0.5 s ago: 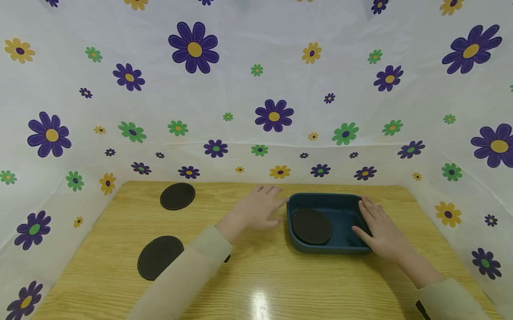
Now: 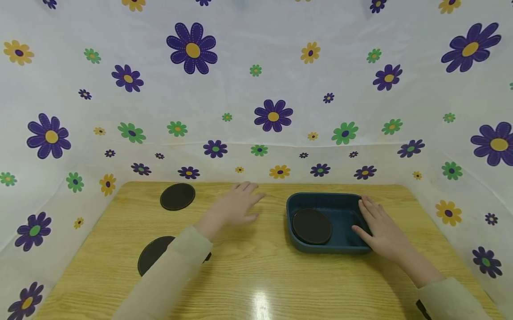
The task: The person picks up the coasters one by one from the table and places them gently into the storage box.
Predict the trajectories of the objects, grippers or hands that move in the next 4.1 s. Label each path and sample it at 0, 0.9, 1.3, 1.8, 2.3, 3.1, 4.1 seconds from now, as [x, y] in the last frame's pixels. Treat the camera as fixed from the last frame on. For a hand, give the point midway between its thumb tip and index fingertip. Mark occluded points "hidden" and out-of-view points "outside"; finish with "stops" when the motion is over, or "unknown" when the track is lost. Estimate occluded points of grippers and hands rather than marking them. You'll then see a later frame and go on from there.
left hand: [263, 202] [227, 196] [215, 193] [205, 192] [200, 191] [199, 193] [198, 197]

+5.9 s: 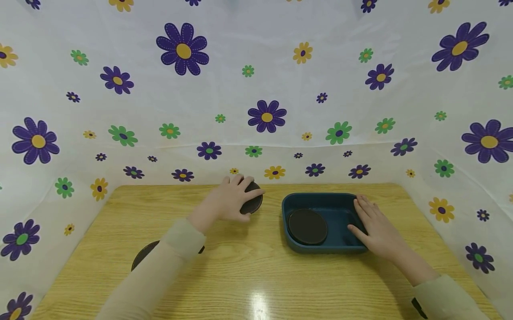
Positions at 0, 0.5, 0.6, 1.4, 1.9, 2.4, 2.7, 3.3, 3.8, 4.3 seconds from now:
round black coaster: [246, 197] [265, 202] [268, 202] [295, 211] [306, 216] [311, 220] [313, 221] [309, 224] stops
left hand: [259, 202] [278, 208] [282, 208] [307, 219] [319, 223] [325, 225] [325, 225] [317, 223] [310, 224] [300, 227]

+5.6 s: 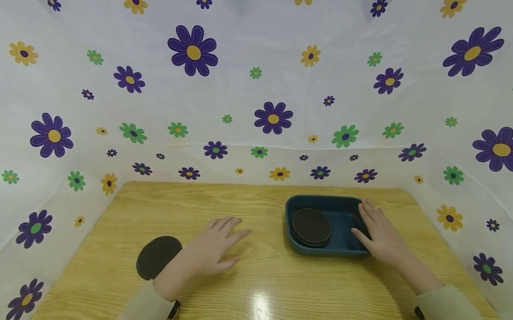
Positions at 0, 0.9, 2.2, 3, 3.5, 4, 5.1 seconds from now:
round black coaster: [159, 258] [159, 258] [161, 256] [164, 256] [171, 253] [185, 248] [229, 235]
left hand: [248, 241] [214, 247] [190, 254] [188, 254] [194, 252] [206, 247] [247, 236]

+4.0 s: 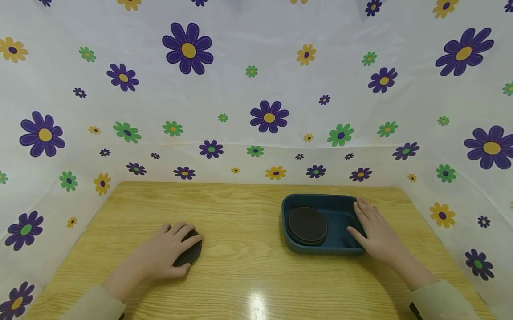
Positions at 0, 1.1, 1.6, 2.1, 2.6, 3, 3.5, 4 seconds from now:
round black coaster: [181, 248] [225, 234] [245, 226] [267, 218] [288, 215] [301, 215] [307, 217] [307, 222]
left hand: [202, 247] [243, 236] [262, 227] [282, 220] [301, 219] [314, 220] [322, 221] [322, 223]

